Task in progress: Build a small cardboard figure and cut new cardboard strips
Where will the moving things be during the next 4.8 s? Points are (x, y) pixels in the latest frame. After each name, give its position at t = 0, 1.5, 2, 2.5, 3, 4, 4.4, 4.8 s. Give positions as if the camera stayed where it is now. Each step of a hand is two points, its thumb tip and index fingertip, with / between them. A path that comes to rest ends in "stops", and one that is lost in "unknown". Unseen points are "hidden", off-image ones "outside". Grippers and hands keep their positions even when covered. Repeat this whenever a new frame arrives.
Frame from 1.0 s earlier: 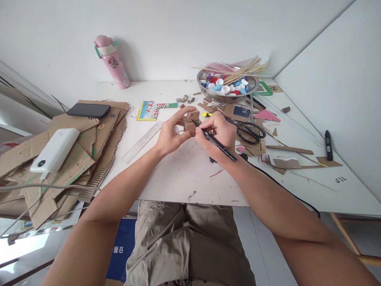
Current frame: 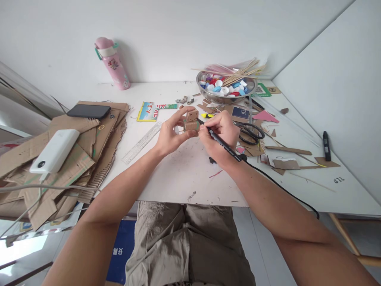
small cardboard figure: (192, 121) (192, 125) (189, 123) (185, 122) (169, 112) (180, 121) (179, 121) (180, 115)
black marker pen: (221, 143) (217, 142) (229, 139) (203, 134) (195, 138) (195, 126) (193, 123) (188, 116)
left hand: (195, 132)/(194, 110) (198, 135)/(196, 112) (187, 133)/(189, 108) (184, 133)/(182, 113) (169, 121)/(162, 104) (171, 130)/(171, 115) (170, 130)/(169, 111) (169, 129)/(166, 107)
right hand: (196, 126)/(201, 128) (194, 126)/(198, 129) (212, 114)/(205, 122) (187, 133)/(194, 124) (191, 136)/(190, 137) (189, 128)/(189, 120) (185, 131)/(187, 118) (180, 122)/(185, 109)

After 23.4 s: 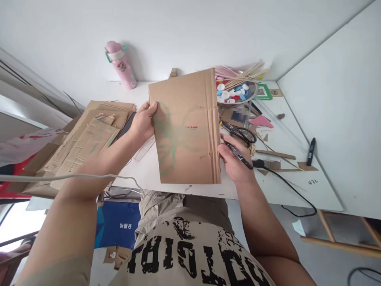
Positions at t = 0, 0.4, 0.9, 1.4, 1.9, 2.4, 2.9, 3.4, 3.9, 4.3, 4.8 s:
black marker pen: (238, 155) (229, 159) (215, 162) (218, 163) (222, 163) (227, 167) (199, 154) stops
cardboard sheet with green drawing: (186, 129) (188, 132) (186, 143) (187, 144) (182, 149) (153, 95) (193, 100) (199, 110) (200, 102) (208, 90) (184, 76)
black scissors: (240, 134) (240, 134) (240, 134) (240, 134) (240, 134) (240, 134) (240, 134) (249, 126) (263, 112) (271, 100) hidden
left hand: (155, 98)/(153, 98) (173, 121)/(167, 120) (170, 124)/(165, 128) (171, 124)/(164, 128) (165, 118)/(162, 124) (140, 87)/(147, 93) (159, 115)/(156, 109) (171, 117)/(169, 113) (171, 117)/(167, 105) (167, 113)/(172, 113) (163, 111)/(163, 116)
right hand: (214, 143)/(211, 141) (206, 145)/(217, 159) (203, 152)/(208, 163) (200, 154)/(211, 167) (200, 154)/(202, 164) (216, 158)/(210, 158) (225, 140)/(212, 138) unknown

